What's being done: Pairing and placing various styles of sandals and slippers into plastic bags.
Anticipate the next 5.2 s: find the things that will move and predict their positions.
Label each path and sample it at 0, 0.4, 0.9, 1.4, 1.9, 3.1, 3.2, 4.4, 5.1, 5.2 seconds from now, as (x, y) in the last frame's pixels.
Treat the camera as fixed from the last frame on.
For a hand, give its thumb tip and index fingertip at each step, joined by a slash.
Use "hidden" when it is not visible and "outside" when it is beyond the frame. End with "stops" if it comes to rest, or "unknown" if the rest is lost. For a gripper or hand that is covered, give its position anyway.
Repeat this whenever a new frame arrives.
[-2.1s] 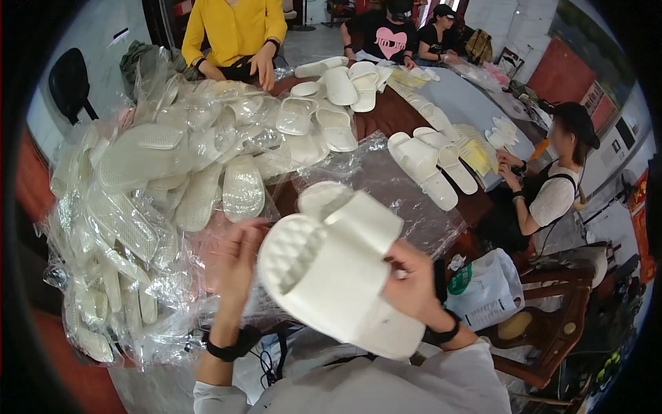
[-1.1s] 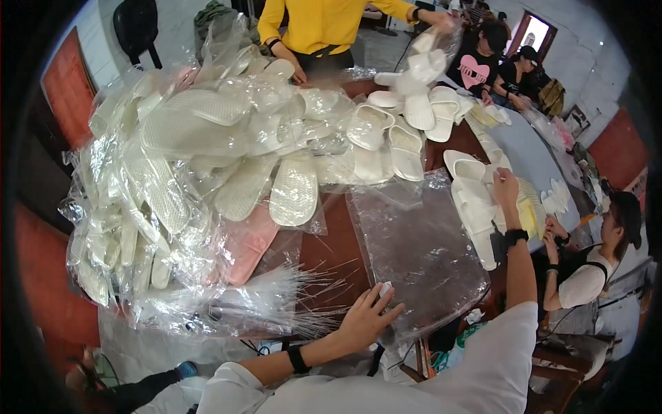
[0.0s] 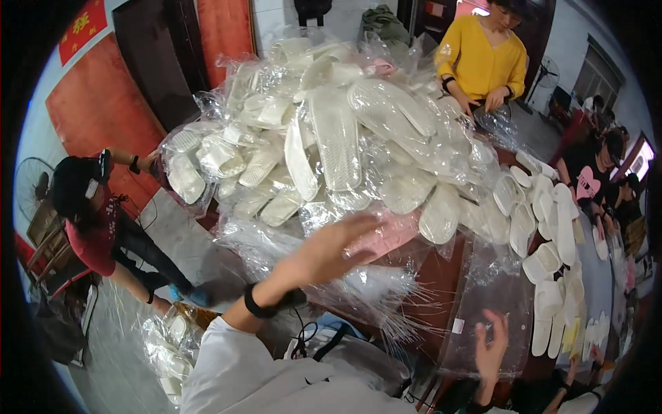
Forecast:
clear plastic bag: (325, 145) (323, 146) (323, 147) (320, 136) (416, 157) (494, 305) (493, 311) (424, 309) (422, 313) (418, 317)
white slipper: (300, 157) (298, 162) (296, 161) (284, 167) (348, 196) (411, 248) stops
white slipper: (335, 140) (336, 142) (336, 145) (337, 133) (385, 165) (410, 303) stops
left hand: (371, 256)/(386, 223) (301, 105)/(299, 94) (305, 94)/(307, 100) (277, 42)/(286, 44) (460, 55)/(463, 60) (480, 109)/(488, 116) (479, 128)/(487, 133) (433, 245)/(434, 222) (421, 239)/(426, 230) (420, 231)/(424, 227)
right hand: (483, 325)/(489, 313) (445, 328)/(447, 318) (444, 324)/(446, 315) (443, 326)/(445, 316) (441, 325)/(445, 314) (481, 324)/(484, 312) (487, 323)/(489, 312) (487, 310)/(482, 314) (492, 303)/(494, 301) (492, 305)/(492, 300)

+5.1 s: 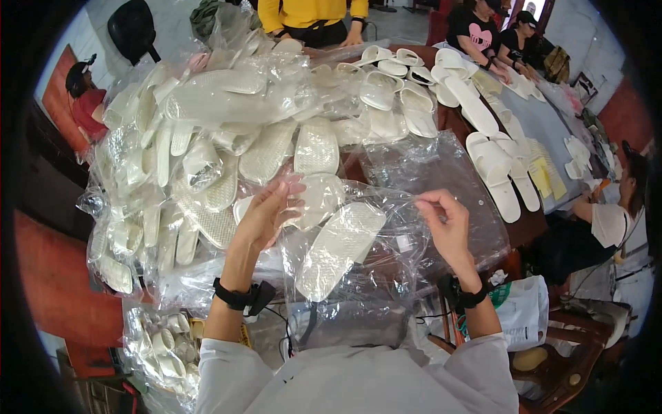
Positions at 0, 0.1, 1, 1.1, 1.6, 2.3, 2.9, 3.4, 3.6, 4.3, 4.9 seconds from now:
clear plastic bag: (357, 254) (355, 259) (355, 247) (357, 247) (359, 251) (364, 247) (356, 246) (346, 235) (352, 226) (381, 234) (402, 241)
left hand: (295, 191)/(301, 178) (290, 183)/(298, 176) (278, 189)/(267, 169) (289, 184)/(278, 153) (360, 197)/(357, 191) (377, 192)/(376, 178) (347, 152)/(349, 156) (313, 126)/(314, 131) (304, 129)/(305, 129) (296, 194)/(292, 184) (294, 215)/(294, 211)
right hand: (420, 203)/(420, 200) (420, 205)/(417, 200) (434, 186)/(427, 185) (430, 187)/(423, 188) (399, 196)/(402, 188) (396, 192)/(400, 188) (394, 235)/(395, 218) (419, 265)/(419, 265) (440, 249)/(440, 251) (478, 232)/(474, 232) (490, 243)/(487, 241)

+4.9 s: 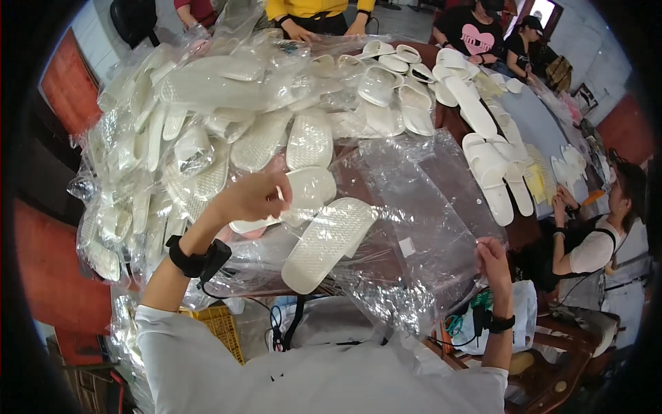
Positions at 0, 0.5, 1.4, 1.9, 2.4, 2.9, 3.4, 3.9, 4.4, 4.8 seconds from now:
clear plastic bag: (393, 238) (431, 231) (436, 210) stops
white slipper: (290, 197) (290, 197) (290, 197) (284, 201) (285, 198) (299, 246) (297, 244) stops
white slipper: (328, 244) (328, 244) (328, 244) (328, 244) (334, 241) (381, 234) (366, 236) (360, 233) stops
left hand: (285, 206)/(285, 201) (353, 182)/(352, 176) (370, 160)/(364, 142) (267, 199)/(269, 171) (275, 188)/(268, 175) (281, 237)/(279, 234) (281, 252)/(269, 237) (299, 272)/(299, 257) (330, 271)/(336, 261) (333, 261)/(333, 256)
right hand: (482, 244)/(478, 242) (508, 244)/(505, 245) (436, 215)/(448, 193) (363, 280)/(356, 272) (333, 265)/(325, 259) (391, 260)/(361, 249) (375, 267)/(355, 265) (365, 297)/(354, 294) (355, 264)/(350, 253) (345, 258)/(346, 251)

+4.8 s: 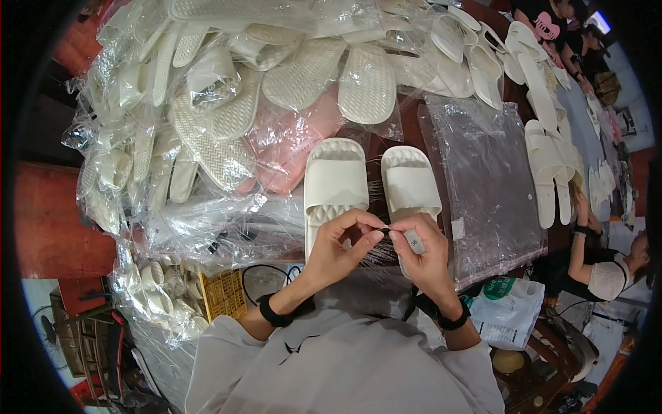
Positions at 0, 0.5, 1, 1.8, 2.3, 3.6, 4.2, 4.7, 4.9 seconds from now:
left hand: (379, 236)/(380, 230) (376, 229)/(377, 225) (375, 227)/(376, 223) (341, 247)/(343, 232) (359, 249)/(364, 234) (371, 236)/(370, 231) (368, 232)/(368, 229) (365, 230)/(364, 229) (365, 231)/(362, 226)
right hand: (393, 234)/(396, 228) (383, 232)/(389, 229) (383, 232)/(389, 228) (410, 227)/(414, 221) (413, 247)/(408, 235) (386, 238)/(390, 231) stops

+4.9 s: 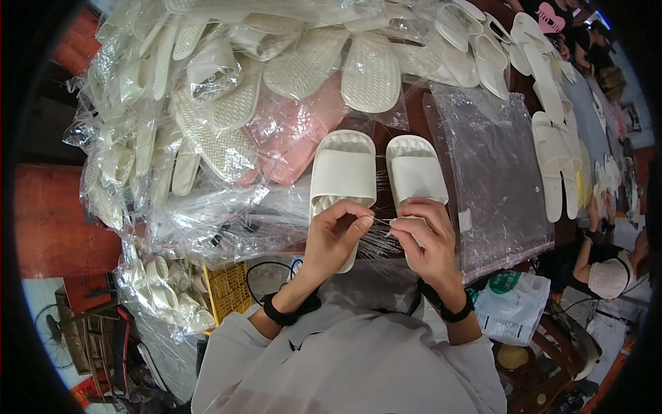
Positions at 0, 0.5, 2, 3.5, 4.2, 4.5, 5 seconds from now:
white slipper: (342, 194) (342, 194) (341, 199) (555, 183) (555, 195) stops
white slipper: (417, 195) (417, 195) (418, 199) (572, 177) (576, 189) stops
left hand: (369, 222)/(367, 217) (374, 232)/(372, 223) (319, 196)/(321, 161) (429, 263)/(447, 249) (466, 397)/(500, 406) outside outside
right hand: (392, 231)/(396, 223) (389, 232)/(392, 227) (383, 217)/(410, 189) (568, 183)/(575, 177) (418, 153)/(413, 137) (401, 135)/(395, 120) (376, 125)/(374, 84)

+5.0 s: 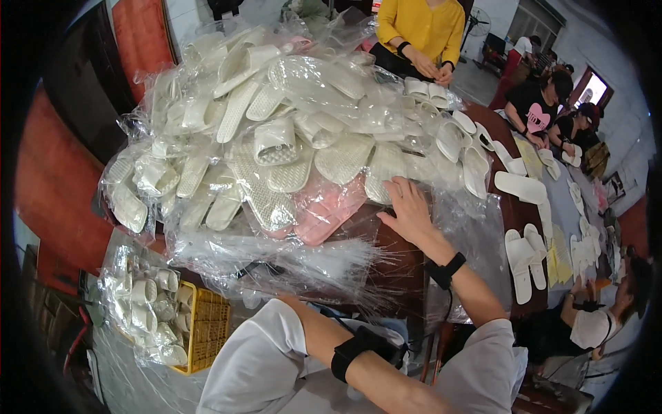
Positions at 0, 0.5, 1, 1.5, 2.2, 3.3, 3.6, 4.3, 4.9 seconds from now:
clear plastic bag: (365, 168) (365, 164) (382, 163) (400, 181) (417, 211) (411, 109) (428, 136) (428, 276) (446, 277)
white slipper: (343, 158) (343, 158) (360, 158) (370, 164) (375, 215) (373, 202) stops
white slipper: (385, 172) (387, 166) (404, 165) (411, 182) (427, 241) (406, 235) stops
left hand: outside outside (456, 299)/(482, 263) (369, 178)/(387, 164) (383, 147)/(381, 143) outside (284, 4)/outside (368, 206)/(373, 206) (388, 226)/(384, 210)
right hand: (384, 214)/(388, 183) (365, 202)/(365, 166) (402, 179)/(396, 166) (431, 192)/(428, 174) (487, 186)/(480, 180) (470, 198)/(466, 178) (488, 203)/(488, 187) (476, 313)/(483, 302) (481, 304)/(483, 306)

